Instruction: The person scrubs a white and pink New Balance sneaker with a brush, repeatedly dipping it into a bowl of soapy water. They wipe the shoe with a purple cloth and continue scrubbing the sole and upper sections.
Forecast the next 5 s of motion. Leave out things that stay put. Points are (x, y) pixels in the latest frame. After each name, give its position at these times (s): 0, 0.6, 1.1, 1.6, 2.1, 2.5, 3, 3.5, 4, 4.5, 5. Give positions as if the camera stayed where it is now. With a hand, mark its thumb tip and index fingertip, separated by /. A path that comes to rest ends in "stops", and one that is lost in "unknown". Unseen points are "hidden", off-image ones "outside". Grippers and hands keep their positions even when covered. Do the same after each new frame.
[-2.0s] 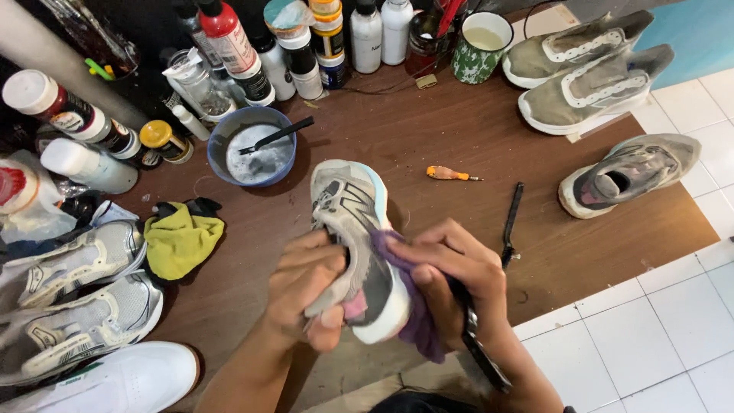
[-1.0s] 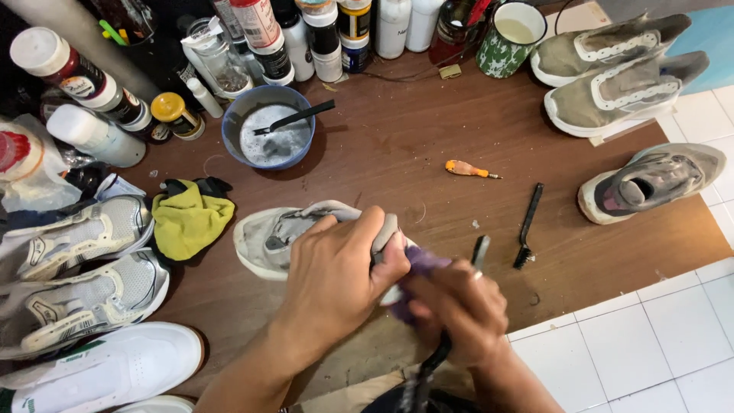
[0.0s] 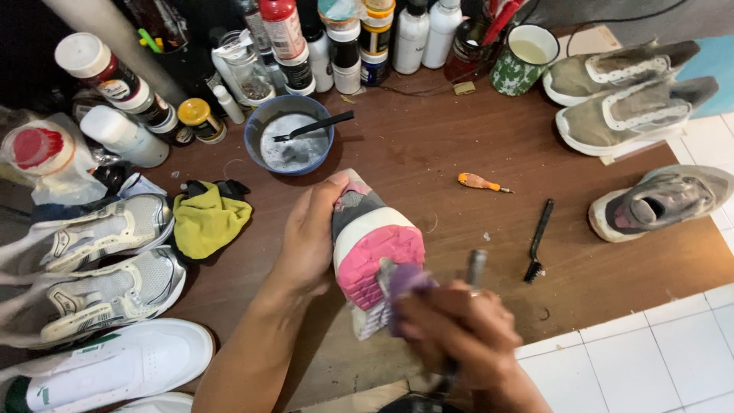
white and pink New Balance sneaker: (374, 255) (369, 266) (371, 268) (376, 266) (385, 246) (386, 239) (386, 242) (387, 240) (389, 243) (383, 252) (386, 253)
purple cloth: (407, 293) (468, 250) (474, 272) (528, 248) (556, 236) stops
black scrubbing brush: (461, 327) (504, 298) (505, 280) (555, 236) (490, 196) (487, 195) (469, 195) (484, 192) (505, 213) (464, 214) (461, 218)
black scrubbing brush: (539, 239) (539, 239) (539, 239) (505, 194) hidden hidden hidden hidden (509, 188) stops
left hand: (343, 176)/(363, 206) (337, 175)/(344, 198) (336, 168)/(339, 192) (339, 165)/(350, 179) (346, 168)/(357, 184) (347, 164)/(357, 187) (348, 164)/(361, 186) (347, 164)/(364, 186) (355, 168)/(374, 195) (371, 180)/(385, 211) (372, 181)/(390, 215)
right hand: (408, 328)/(409, 304) (506, 222)/(497, 200) (476, 269)/(472, 246) (534, 213)/(537, 196) (476, 213)/(479, 198) (457, 199)/(462, 203) (438, 201)/(454, 203) (450, 197)/(463, 203) (467, 226)/(483, 229) (405, 269)/(439, 257) (409, 274)/(441, 263)

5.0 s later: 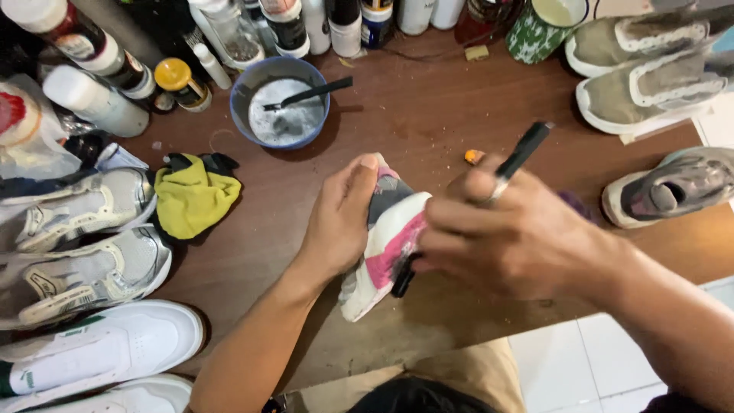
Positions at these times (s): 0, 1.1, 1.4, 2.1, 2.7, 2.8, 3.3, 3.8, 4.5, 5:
white and pink New Balance sneaker: (385, 239) (395, 241) (398, 240) (401, 244) (404, 244) (401, 245) (399, 243) (392, 237) (337, 226) (328, 192)
black scrubbing brush: (473, 204) (518, 229) (523, 225) (523, 233) (540, 227) (518, 243) (563, 195) (555, 228) (573, 237) (370, 92)
left hand: (372, 157)/(391, 196) (368, 164)/(387, 193) (373, 159)/(394, 189) (377, 164)/(397, 196) (379, 164)/(396, 198) (378, 165)/(398, 197) (372, 160)/(393, 195) (374, 151)/(395, 180) (313, 135)/(325, 154) (316, 213)/(308, 177)
right hand: (411, 266)/(447, 254) (475, 240)/(489, 243) (457, 237)/(490, 245) (457, 248)/(492, 262) (480, 233)/(504, 248) (456, 254)/(481, 265) (535, 189)/(537, 212) (537, 219)/(530, 244) (557, 229)/(554, 230) (367, 103)/(349, 92)

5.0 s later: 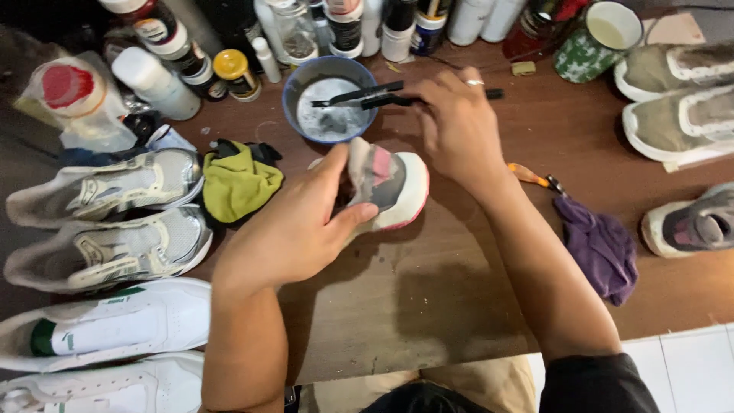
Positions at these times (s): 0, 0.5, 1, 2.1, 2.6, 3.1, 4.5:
white and pink New Balance sneaker: (384, 189) (371, 162) (365, 194) (402, 252) (400, 253) (393, 252) (394, 249)
black scrubbing brush: (427, 98) (370, 93) (377, 24) (490, 166) (479, 171) (463, 189) (489, 182)
left hand: (372, 209)/(365, 173) (359, 168)/(347, 166) (370, 163)/(352, 165) (439, 190)/(422, 180) (437, 187)/(424, 181) (431, 187)/(417, 182) (431, 179)/(412, 170)
right hand: (423, 107)/(406, 95) (369, 96)/(352, 99) (371, 29)/(364, 18) (463, 161)/(484, 179) (449, 169)/(467, 184) (433, 188)/(450, 203) (460, 180)/(473, 196)

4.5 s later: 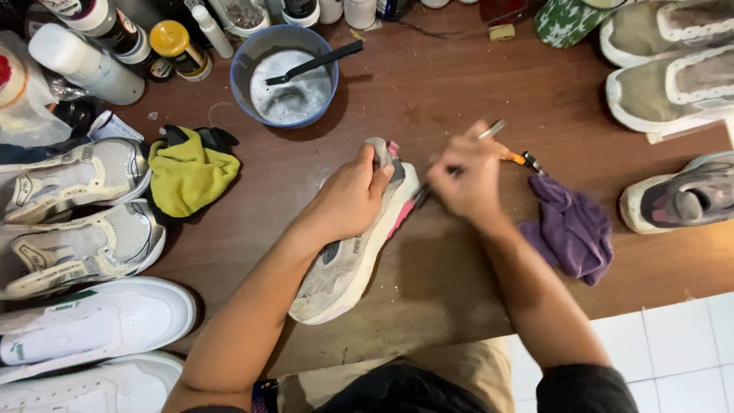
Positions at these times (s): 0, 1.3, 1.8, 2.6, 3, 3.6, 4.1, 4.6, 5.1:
black scrubbing brush: (456, 164) (455, 154) (441, 176) (448, 167) (440, 173) (439, 184) (439, 186) (454, 166) (444, 168)
left hand: (390, 166)/(374, 154) (398, 176)/(385, 172) (389, 171)/(375, 162) (378, 156)/(372, 161) (377, 153)/(373, 161) (380, 157)/(372, 163) (386, 157)/(378, 159) (386, 166)/(378, 162) (388, 171)/(375, 161)
right hand: (426, 162)/(441, 179) (422, 157)/(444, 173) (408, 180)/(429, 194) (414, 162)/(429, 178) (411, 170)/(430, 188) (402, 188)/(425, 207) (403, 197)/(421, 213) (419, 165)/(437, 187) (411, 172)/(435, 190)

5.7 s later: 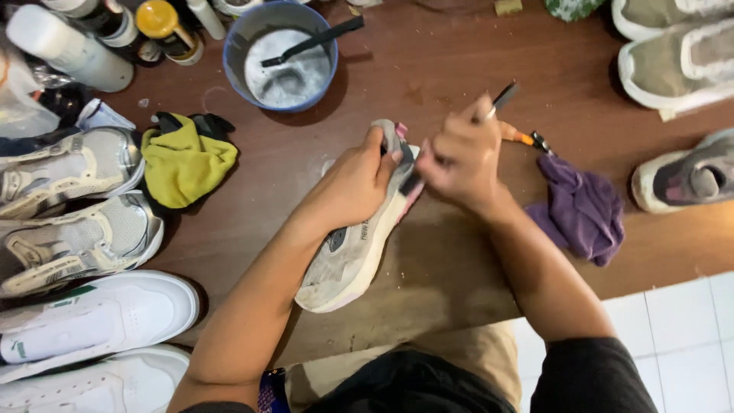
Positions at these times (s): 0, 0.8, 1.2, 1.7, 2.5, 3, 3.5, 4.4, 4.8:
white and pink New Balance sneaker: (360, 232) (358, 230) (360, 230) (356, 228) (354, 233) (373, 239) (364, 241) (398, 181) (396, 178)
black scrubbing brush: (459, 138) (438, 165) (461, 143) (439, 165) (416, 199) (373, 33) outside (472, 134) (487, 113)
left hand: (396, 156)/(383, 144) (396, 152)/(384, 137) (396, 151)/(385, 152) (391, 148)/(383, 153) (399, 147)/(386, 143) (404, 159)/(394, 154) (395, 155)/(391, 157) (427, 111)/(426, 113) (425, 119)/(428, 116)
right hand: (421, 142)/(447, 162) (401, 167)/(426, 188) (423, 144)/(446, 165) (400, 173)/(418, 188) (383, 203)/(408, 222) (380, 48)/(349, 24) (299, 13)/(303, 12) (434, 156)/(446, 152) (447, 135)/(459, 131)

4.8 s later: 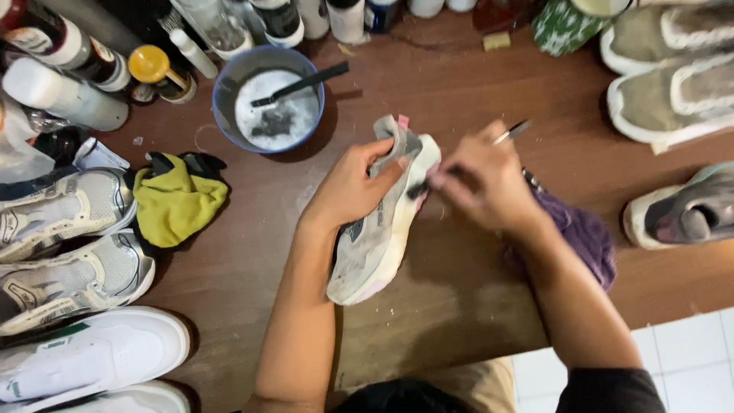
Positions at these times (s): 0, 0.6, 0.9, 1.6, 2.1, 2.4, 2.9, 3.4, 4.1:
white and pink New Balance sneaker: (381, 220) (378, 218) (373, 212) (371, 212) (375, 213) (383, 214) (398, 224) (395, 220) (389, 217)
black scrubbing brush: (468, 159) (461, 172) (442, 191) (420, 221) (450, 185) (454, 188) (451, 199) (424, 243) (448, 213)
left hand: (408, 164)/(412, 158) (398, 160)/(396, 166) (383, 154)/(383, 156) (380, 154)/(381, 147) (389, 154)/(387, 154) (400, 155)/(392, 160) (427, 165)/(416, 145) (422, 164)/(413, 145) (408, 162)/(399, 146)
right hand: (430, 181)/(441, 176) (426, 191)/(439, 188) (415, 211)/(422, 208) (396, 239)/(405, 236) (419, 201)/(425, 199) (420, 207)/(426, 204) (426, 223)/(431, 222) (401, 271)/(410, 266) (423, 232)/(430, 230)

